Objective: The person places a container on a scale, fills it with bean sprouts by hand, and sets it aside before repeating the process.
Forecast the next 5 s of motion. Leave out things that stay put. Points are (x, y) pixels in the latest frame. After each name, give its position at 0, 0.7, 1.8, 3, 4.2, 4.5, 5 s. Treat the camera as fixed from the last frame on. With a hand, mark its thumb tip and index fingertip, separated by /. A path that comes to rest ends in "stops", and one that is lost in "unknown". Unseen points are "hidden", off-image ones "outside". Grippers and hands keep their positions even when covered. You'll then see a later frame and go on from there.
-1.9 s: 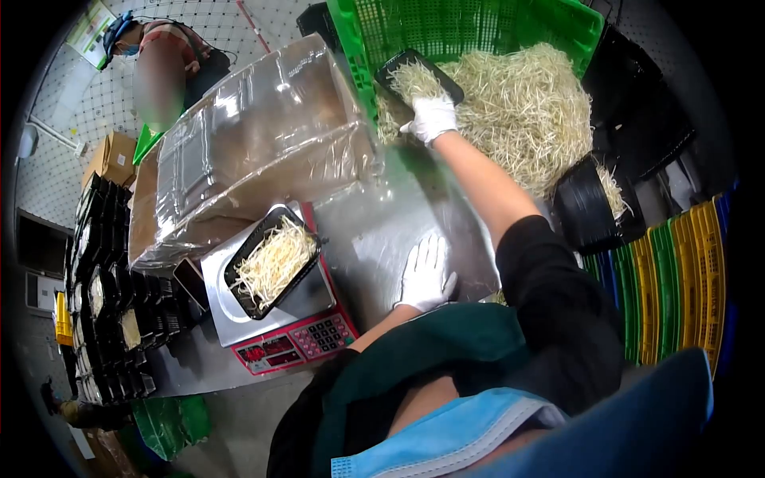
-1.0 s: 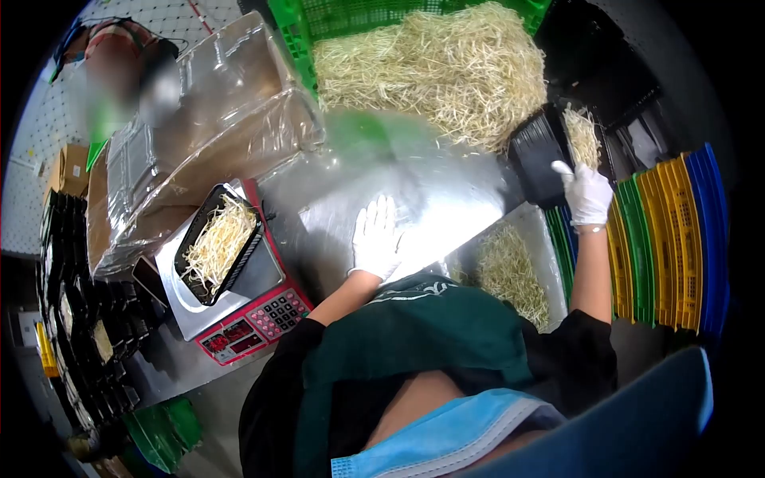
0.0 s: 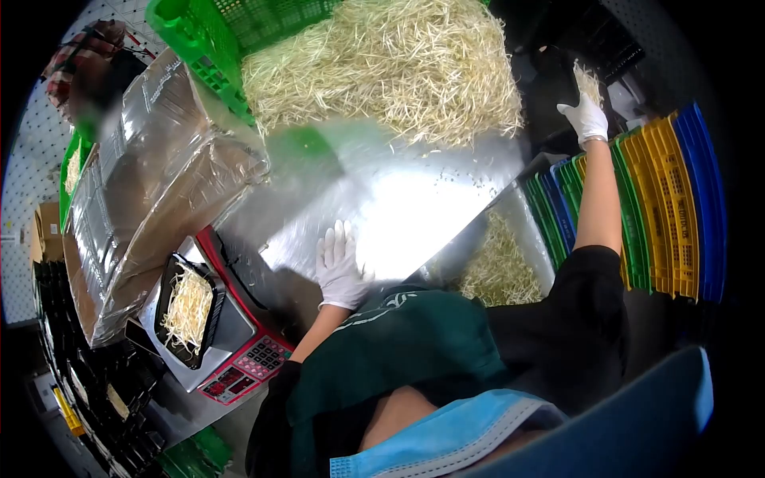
black plastic tray with sprouts: (587, 86) (584, 73) stops
stack of black plastic trays: (555, 102) (550, 86) (557, 82) stops
large bunch of bean sprouts: (448, 78) (448, 78) (448, 78) (457, 65) (447, 117) (384, 128) (334, 170)
left hand: (368, 260)/(348, 225) (370, 258)/(347, 222) (367, 258)/(345, 222) (449, 5)/outside (428, 64)/(417, 71) (335, 92)/(340, 89) (322, 160)/(277, 125)
right hand: (560, 103)/(579, 95) (560, 96)/(577, 89) outside (515, 77)/(526, 58) (501, 116)/(482, 100) (434, 139)/(404, 113) (384, 172)/(377, 167)

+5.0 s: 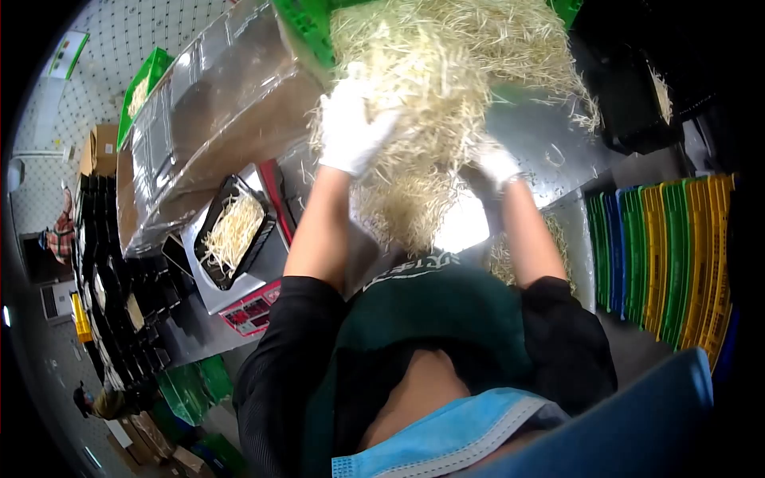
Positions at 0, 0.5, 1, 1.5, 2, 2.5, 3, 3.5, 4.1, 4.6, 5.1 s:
black plastic tray with sprouts: (661, 96) (661, 96) (661, 96) (661, 96) (647, 113) (606, 95) stops
stack of black plastic trays: (630, 108) (630, 108) (630, 108) (630, 108) (614, 125) (573, 117) stops
large bunch of bean sprouts: (412, 125) (420, 131) (405, 126) (393, 133) (393, 133) (393, 133) (385, 139) (404, 139) stops
left hand: (403, 112)/(363, 73) (436, 219)/(403, 181) (426, 205)/(439, 182) (374, 226)/(391, 205) (350, 233)/(357, 223) (367, 240)/(370, 229) (353, 253)/(338, 210) (355, 242)/(342, 208) (347, 237)/(339, 202) (338, 225)/(326, 204) (354, 232)/(351, 194)
right hand: (458, 144)/(453, 138) (558, 142)/(578, 132) (555, 82)/(569, 77) (597, 93)/(613, 85) (619, 137)/(644, 147) (424, 120)/(415, 61) (359, 155)/(363, 95) (546, 184)/(557, 169) (630, 150)/(644, 150) (621, 130)/(622, 129) (629, 110)/(632, 78)

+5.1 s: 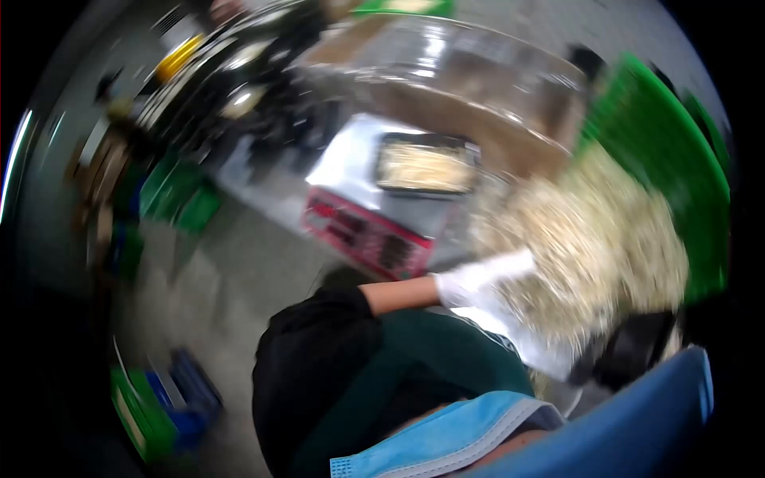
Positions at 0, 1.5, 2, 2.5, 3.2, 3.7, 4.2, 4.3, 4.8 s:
black plastic tray with sprouts: (427, 166) (427, 166) (427, 166) (427, 166) (427, 166) (427, 166) (427, 166) (427, 166) (403, 168)
large bunch of bean sprouts: (550, 257) hidden (530, 246) (529, 241) (521, 232) stops

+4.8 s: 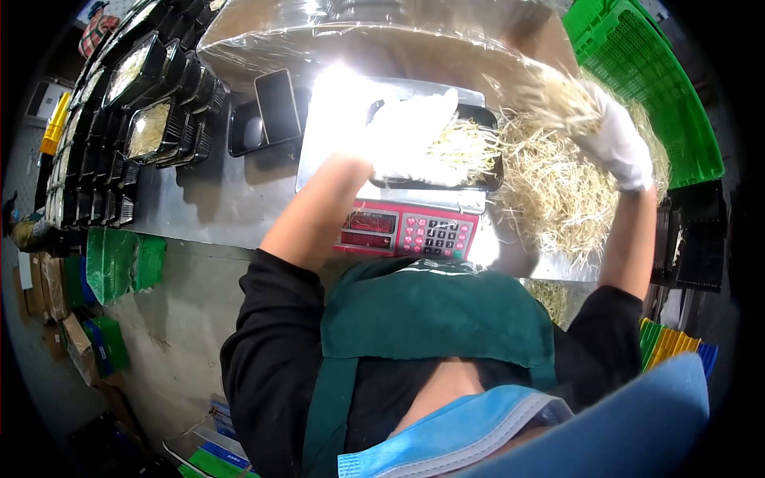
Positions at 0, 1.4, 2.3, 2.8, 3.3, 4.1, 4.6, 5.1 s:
black plastic tray with sprouts: (440, 146) (410, 153) (419, 152) stops
left hand: (448, 176)/(441, 86) (419, 172)/(411, 122) (426, 179)/(411, 112) (412, 175)/(392, 100) (425, 175)/(420, 120) (289, 230)/(287, 215) (316, 185)/(300, 156) (441, 167)/(438, 122)
right hand: (553, 127)/(548, 95) (578, 173)/(584, 152) (508, 131)/(505, 110) (439, 129)/(440, 100) (415, 152)/(422, 123) (410, 18)/(416, 14) (517, 25)/(525, 23) (488, 23)/(490, 7)

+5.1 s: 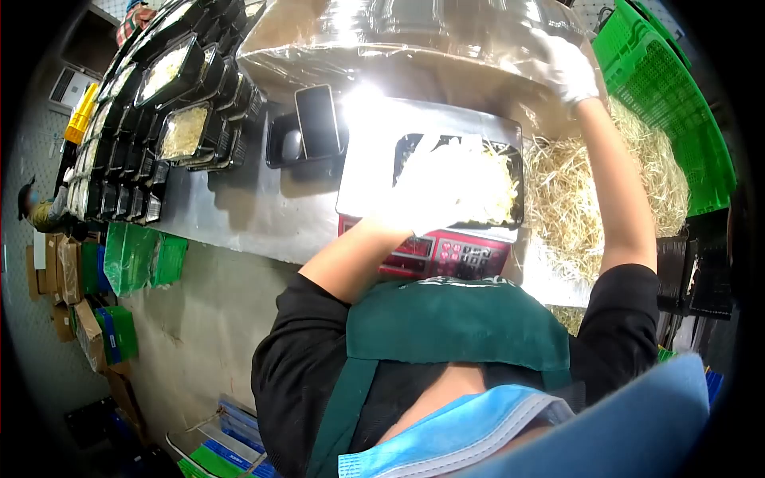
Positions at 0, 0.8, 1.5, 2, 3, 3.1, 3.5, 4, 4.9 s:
black plastic tray with sprouts: (463, 182) (463, 182) (459, 184) (457, 187) (362, 163) (246, 141) (174, 121) (172, 122) (168, 123)
black plastic tray with sprouts: (693, 277) (693, 277) (693, 277) (693, 277) (693, 277) (693, 277) (693, 277) (690, 274) (607, 179)
clear plastic lid: hidden (473, 115) (458, 180) (457, 184) (366, 158) (250, 136) (175, 119) (172, 120) (167, 121)
left hand: (482, 198)/(480, 153) (409, 146)/(365, 81) (413, 130)/(406, 118) (401, 186)/(410, 190) (338, 176)/(349, 172) (231, 165)/(239, 160) (158, 146)/(174, 147) unknown
right hand: (529, 54)/(531, 37) (564, 92)/(573, 35) (510, 153)/(506, 155) (509, 214)/(501, 228) (506, 119)/(489, 103) (573, 169)/(552, 141) (554, 226)/(564, 204) (676, 280)/(687, 278) (624, 227)/(619, 212)

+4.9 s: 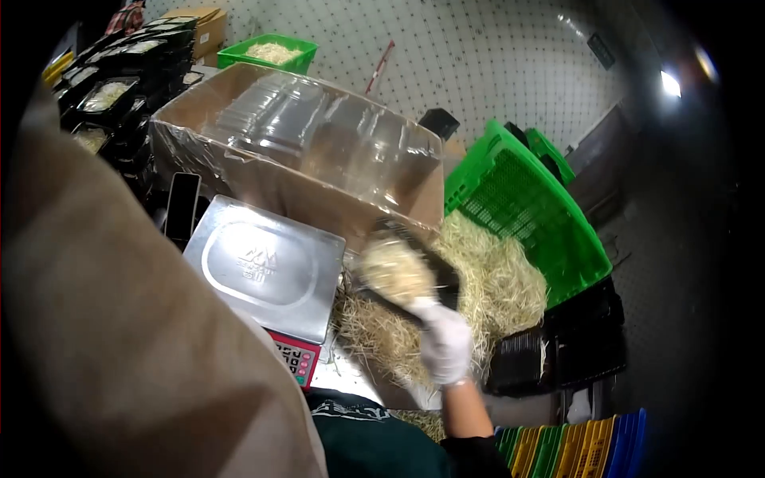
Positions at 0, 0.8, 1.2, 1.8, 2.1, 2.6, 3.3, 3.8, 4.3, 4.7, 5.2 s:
black plastic tray with sprouts: (404, 275) (280, 278) stops
large bunch of bean sprouts: (400, 325) (400, 325) (400, 325) (400, 321) (429, 312) (414, 324) (412, 327) (406, 322) (403, 327) stops
left hand: (346, 455)/(378, 408) (369, 383)/(396, 333) (373, 377)/(402, 337) (385, 363)/(413, 351) (400, 342)/(434, 337) (384, 380)/(414, 376) (372, 379)/(389, 319) (380, 343)/(392, 318) (361, 353)/(379, 324) (341, 376)/(349, 364) (325, 374)/(344, 363)
right hand: (432, 319)/(420, 304) (372, 353)/(393, 320) (407, 360)/(428, 319) (425, 294)/(428, 267) (475, 287)/(481, 260) (406, 336)/(424, 301) (381, 380)/(424, 340) (440, 346)/(432, 317) (452, 351)/(459, 318) (393, 361)/(426, 310) (371, 352)/(404, 308)

